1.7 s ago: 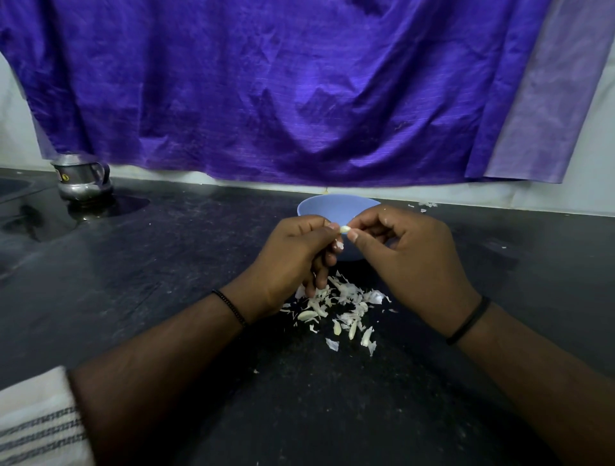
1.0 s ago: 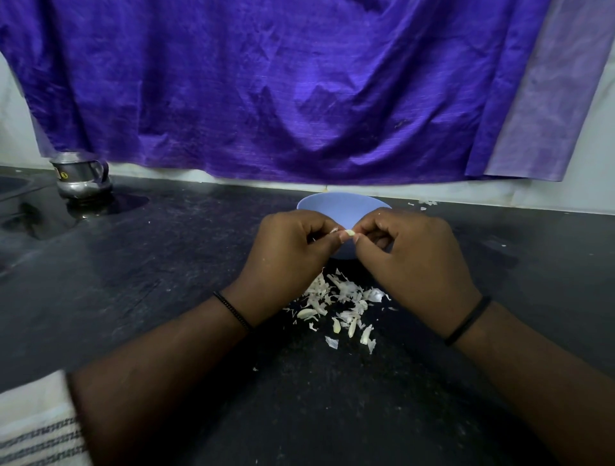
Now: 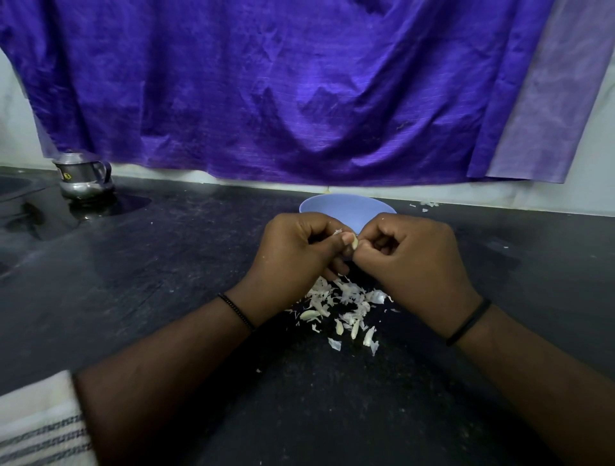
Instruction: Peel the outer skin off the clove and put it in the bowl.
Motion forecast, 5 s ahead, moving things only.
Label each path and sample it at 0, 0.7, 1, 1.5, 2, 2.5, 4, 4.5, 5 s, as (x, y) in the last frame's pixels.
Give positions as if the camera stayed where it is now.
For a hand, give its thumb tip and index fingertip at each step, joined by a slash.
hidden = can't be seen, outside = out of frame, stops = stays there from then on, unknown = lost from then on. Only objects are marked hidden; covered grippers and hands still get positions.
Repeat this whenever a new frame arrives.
small pale garlic clove: (355, 243) (346, 224) (334, 219) (343, 230) (351, 230) hidden hidden hidden hidden
small pale garlic clove: (309, 315) (309, 315) (309, 315) (309, 315) (309, 315) (309, 315) (306, 307) (334, 264) (347, 230)
left hand: (344, 235)/(347, 243) (342, 227)/(348, 229) (328, 221)/(335, 223) (336, 227)/(338, 238) (341, 234)/(343, 246) (329, 238)/(321, 249) (316, 255)/(305, 255) (323, 234)/(325, 229) (339, 234)/(338, 230)
right hand: (354, 242)/(361, 251) (363, 225)/(362, 250) (341, 249)/(353, 257) (344, 241)/(352, 225) (360, 232)/(360, 237) (383, 209)/(374, 204) (306, 307)/(308, 303) (336, 261)/(329, 260) (351, 235)/(352, 225)

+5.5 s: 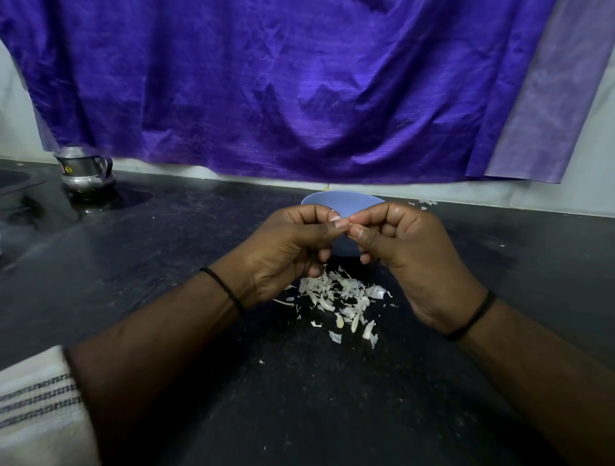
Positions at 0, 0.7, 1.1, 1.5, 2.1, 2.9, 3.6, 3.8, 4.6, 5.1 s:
small pale garlic clove: (349, 225) (347, 223) (347, 224) (347, 227) (362, 213) (347, 221) (347, 222) (349, 218) (351, 215) (356, 210)
left hand: (348, 231)/(342, 230) (346, 230)/(342, 230) (346, 228)/(346, 232) (339, 224)/(340, 230) (326, 210)/(335, 213) (337, 224)/(343, 223) (339, 222)/(347, 225) (340, 219)/(345, 221) (340, 215)/(347, 218) (340, 222)/(346, 226)
right hand: (348, 231)/(350, 224) (344, 231)/(347, 225) (346, 226)/(349, 223) (344, 232)/(341, 230) (366, 215)/(361, 215) (352, 223)/(351, 223) (351, 223)/(350, 222) (354, 218)/(352, 218) (354, 216)/(351, 218) (357, 217)/(354, 213)

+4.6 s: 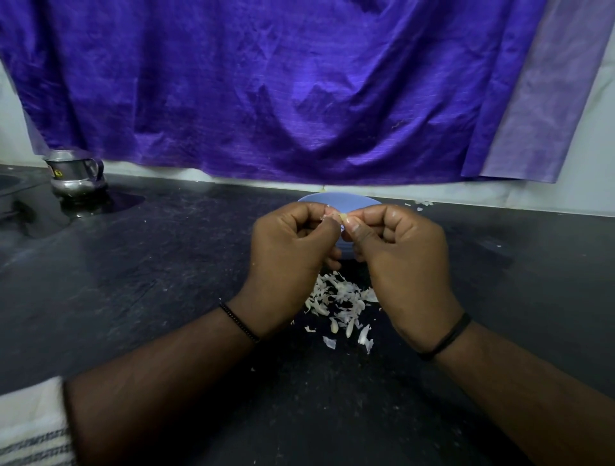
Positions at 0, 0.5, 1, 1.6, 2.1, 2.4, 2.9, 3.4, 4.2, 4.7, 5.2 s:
small pale garlic clove: (344, 217) (349, 212) (353, 214) (348, 222) (342, 226) (339, 226) (342, 221) (342, 218) (346, 219) (344, 224) (336, 229)
left hand: (334, 217)/(341, 220) (333, 224)/(340, 228) (344, 224)/(349, 220) (347, 229)/(341, 214) (335, 229)/(334, 223) (328, 222)/(332, 221) (334, 220)/(337, 220) (340, 222)/(350, 226) (338, 224)/(340, 224) (344, 226)/(337, 218) (332, 226)/(329, 225)
right hand: (347, 217)/(345, 220) (351, 219)/(347, 215) (353, 214)/(351, 205) (355, 218)/(351, 216) (342, 227)/(335, 232) (336, 227)/(329, 233) (341, 216)/(336, 223) (346, 211)/(356, 221) (355, 218)/(351, 212) (347, 226)/(340, 231) (339, 233)/(332, 240)

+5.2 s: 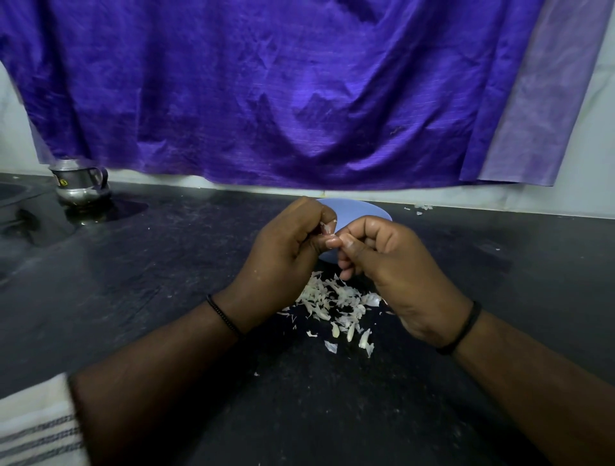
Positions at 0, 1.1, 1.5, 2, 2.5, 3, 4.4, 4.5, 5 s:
left hand: (332, 233)/(329, 232) (333, 230)/(335, 229) (332, 235)/(334, 241) (334, 232)/(339, 238) (325, 245)/(335, 248) (323, 244)/(333, 249) (329, 235)/(332, 242) stops
right hand: (339, 240)/(332, 246) (345, 236)/(345, 233) (341, 241)/(339, 239) (345, 236)/(340, 231) (338, 243)/(333, 253) (337, 237)/(330, 251) (342, 239)/(339, 235) (342, 239)/(337, 234) (340, 235)/(334, 226)

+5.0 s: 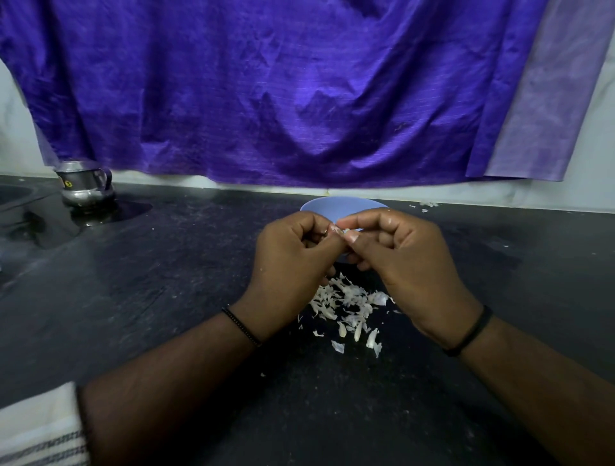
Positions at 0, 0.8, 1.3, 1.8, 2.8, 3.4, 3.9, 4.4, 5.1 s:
left hand: (337, 233)/(337, 241) (346, 231)/(347, 219) (346, 236)/(350, 235) (348, 239)/(357, 228) (343, 236)/(349, 242) (341, 233)/(345, 248) (344, 238)/(348, 253) (342, 240)/(348, 258) (346, 243)/(350, 258)
right hand: (347, 233)/(340, 224) (361, 227)/(358, 216) (354, 234)/(352, 218) (358, 232)/(354, 217) (354, 234)/(353, 224) (354, 233)/(353, 228) (355, 235)/(350, 232) (357, 234)/(352, 235) (356, 237)/(352, 241)

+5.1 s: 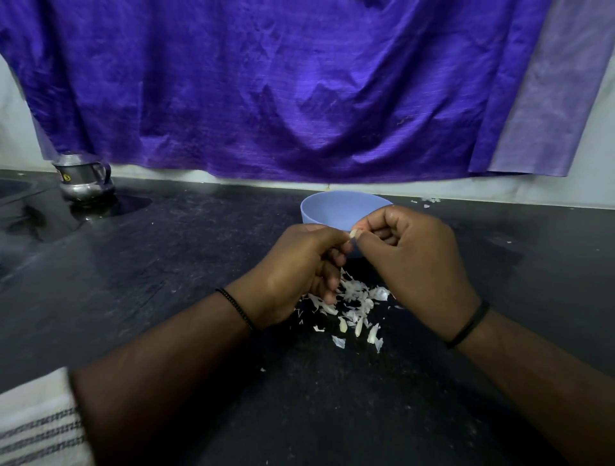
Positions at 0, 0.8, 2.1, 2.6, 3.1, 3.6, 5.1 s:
small pale garlic clove: (354, 233) (350, 231) (340, 228) (352, 235) (365, 227) (352, 191) hidden
left hand: (348, 237)/(351, 253) (342, 230)/(350, 241) (335, 228)/(333, 237) (343, 235)/(347, 248) (331, 250)/(317, 250) (324, 238)/(314, 257) (320, 235)/(312, 251)
right hand: (357, 232)/(353, 236) (360, 229)/(358, 233) (359, 243)/(360, 241) (353, 237)/(356, 240) (367, 231)/(373, 233) (361, 189)/(356, 194) (313, 296)/(321, 293)

